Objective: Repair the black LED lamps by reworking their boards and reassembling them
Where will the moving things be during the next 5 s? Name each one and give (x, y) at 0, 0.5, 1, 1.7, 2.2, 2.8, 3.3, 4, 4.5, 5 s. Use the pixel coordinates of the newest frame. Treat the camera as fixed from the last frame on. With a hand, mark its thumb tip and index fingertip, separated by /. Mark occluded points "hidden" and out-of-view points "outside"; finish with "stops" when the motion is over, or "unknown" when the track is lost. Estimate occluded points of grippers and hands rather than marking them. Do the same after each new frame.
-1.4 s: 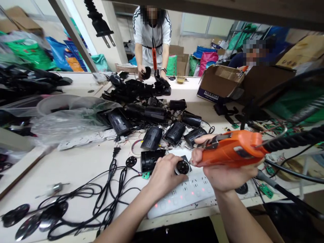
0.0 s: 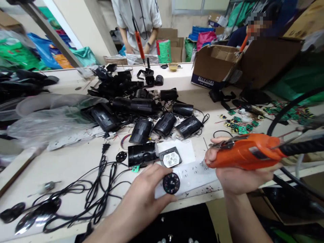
orange electric screwdriver: (244, 152) (232, 156) (221, 153) (203, 148) (227, 143) (219, 148) (184, 156) (174, 156) (179, 156) (172, 160)
black perforated disc: (171, 183) (136, 194) (141, 191) stops
white metal-backed LED board: (171, 159) (171, 159) (171, 159) (173, 159) (168, 149) (150, 168) (148, 169) (144, 170) (145, 170) (147, 169)
small motor with white hub: hidden hidden hidden hidden hidden (152, 165) (149, 167) (144, 168) (144, 167) (148, 166)
left hand: (172, 191)/(171, 172) (140, 201)/(139, 185) (142, 201)/(146, 181) (178, 170)/(174, 155) (176, 153)/(172, 147) (153, 173)/(145, 165) (151, 175)/(149, 159) (150, 174)/(149, 163) stops
right hand: (285, 161)/(217, 142) (280, 171)/(222, 141) unknown

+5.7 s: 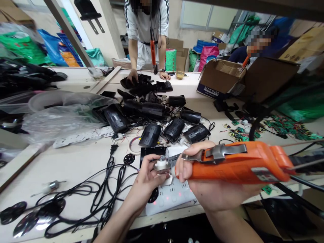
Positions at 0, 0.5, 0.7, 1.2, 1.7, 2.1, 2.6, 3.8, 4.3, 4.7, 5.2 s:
orange electric screwdriver: (234, 163) (230, 163) (224, 160) (224, 160) (216, 152) (229, 152) (242, 157) (219, 166) (214, 164) (227, 159) (211, 153)
white metal-backed LED board: (164, 173) (166, 175) (165, 174) (165, 172) (167, 173) (168, 173) (170, 173) (165, 173) (173, 171) (167, 174) (166, 176)
small motor with white hub: (161, 164) (163, 165) (164, 166) (166, 166) (168, 168) (168, 163) (171, 167) (165, 170) (171, 169) (169, 166) (168, 165)
left hand: (169, 176)/(161, 160) (169, 176)/(164, 176) (170, 178)/(164, 178) (171, 179)/(165, 180) (173, 180)/(166, 182) (172, 176)/(168, 174) (173, 178)/(173, 180) (173, 182)/(173, 190) (174, 185)/(171, 185) (167, 174)/(167, 177) (164, 167)/(160, 170)
right hand: (284, 176)/(194, 154) (272, 174)/(192, 153) (261, 170)/(192, 151) (255, 170)/(192, 151) (252, 158)/(190, 150) (269, 160)/(196, 148) (280, 169)/(207, 150) (242, 173)/(183, 160) (253, 175)/(193, 152) (263, 173)/(193, 148) (240, 161)/(184, 147)

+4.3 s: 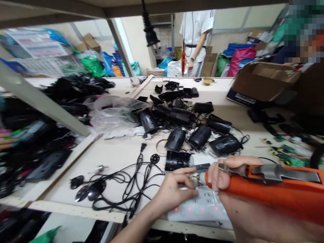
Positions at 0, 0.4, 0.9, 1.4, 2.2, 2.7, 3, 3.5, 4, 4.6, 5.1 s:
orange electric screwdriver: (268, 189) (284, 187) (255, 173) (252, 173) (216, 177) (209, 177) (209, 176) (212, 174) (220, 170) (240, 173) (249, 177)
white metal-backed LED board: (198, 181) (197, 183) (197, 185) (195, 185) (185, 190) (185, 190) (185, 190) (187, 188) (188, 186) (187, 183) (187, 183)
small motor with white hub: (196, 178) (194, 175) (194, 174) (194, 175) (181, 180) hidden hidden hidden (182, 172) (186, 174) (185, 163)
left hand: (199, 196)/(196, 195) (192, 182)/(192, 185) (189, 174)/(185, 176) (189, 175)/(185, 177) (176, 183)/(175, 182) (180, 178)/(176, 188) (180, 177)/(176, 187) (181, 176)/(176, 186) (179, 176)/(175, 185) (184, 177)/(185, 168) (175, 170)/(170, 172)
right hand: outside/(236, 168) outside/(235, 164) (310, 195)/(222, 160) (312, 195)/(219, 160) (253, 198)/(190, 166) (232, 195)/(185, 168) (230, 193)/(188, 172) (236, 192)/(191, 168) (257, 183)/(194, 160) (288, 189)/(209, 161) (304, 197)/(215, 162)

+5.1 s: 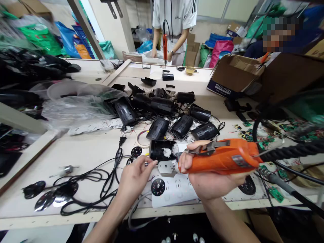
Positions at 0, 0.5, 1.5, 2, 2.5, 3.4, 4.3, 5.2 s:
orange electric screwdriver: (222, 157) (191, 150) (190, 145) (227, 146) (238, 137) (254, 124) stops
left hand: (157, 161)/(153, 163) (165, 168)/(160, 175) (165, 170)/(160, 175) (163, 169)/(160, 175) (161, 166)/(158, 170) (127, 165)/(134, 158) (210, 134)/(201, 136) (181, 145)/(177, 146)
right hand: (261, 167)/(192, 148) (214, 153)/(169, 144) (210, 144)/(167, 140) (264, 153)/(199, 138) unknown

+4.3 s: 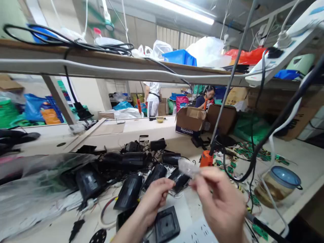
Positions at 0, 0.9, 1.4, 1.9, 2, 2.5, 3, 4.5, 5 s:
black lamp housing: (179, 179) (176, 178) (192, 159) (194, 174) (194, 180) (192, 199) (194, 201) (184, 197) (184, 197)
round dish of screws: hidden hidden (180, 174) (181, 172) (181, 174) (183, 176) (180, 172) outside outside
left hand: (176, 184)/(172, 188) (150, 208)/(148, 211) (167, 173)/(169, 175) (181, 159)/(183, 164) (183, 162)/(182, 165) (179, 180)/(187, 172) (181, 181)/(183, 168) unknown
right hand: (197, 181)/(195, 183) (170, 190)/(175, 164) (187, 165)/(196, 153) (192, 183)/(195, 168) (191, 190)/(192, 173) (195, 216)/(191, 189) (197, 217)/(194, 190) (158, 215)/(160, 218) (149, 216)/(146, 213)

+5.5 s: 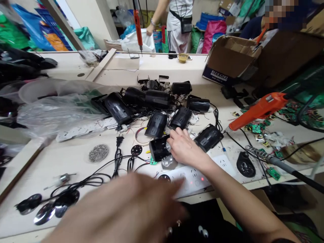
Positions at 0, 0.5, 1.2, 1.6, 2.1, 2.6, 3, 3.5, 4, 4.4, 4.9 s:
small motor with white hub: (169, 146) (169, 149) (169, 146) (185, 151) (183, 170) (186, 160) (187, 164) (186, 169) (185, 173) (193, 178) (197, 177)
clear plastic lens plate: (167, 161) (167, 161) (167, 161) (165, 163) (163, 165) (163, 167) (161, 167) (154, 172) (173, 164) (195, 152) (194, 152)
left hand: (156, 186)/(162, 160) (162, 158)/(163, 139) (160, 156)/(159, 138) (165, 167)/(169, 162) (159, 166)/(162, 159) (153, 171)/(163, 161) (152, 172)/(164, 166) (151, 176)/(152, 171) (171, 170)/(170, 159) (192, 153)/(198, 149) (192, 153)/(195, 149)
right hand: (174, 145)/(172, 147) (172, 142)/(173, 143) (169, 146)/(167, 143) (185, 152)/(184, 148) (187, 172)/(179, 170) (189, 159)/(184, 158) (185, 163)/(185, 165) (181, 164)/(181, 168) (181, 168)/(176, 157) (190, 179)/(190, 176) (192, 176)/(192, 174)

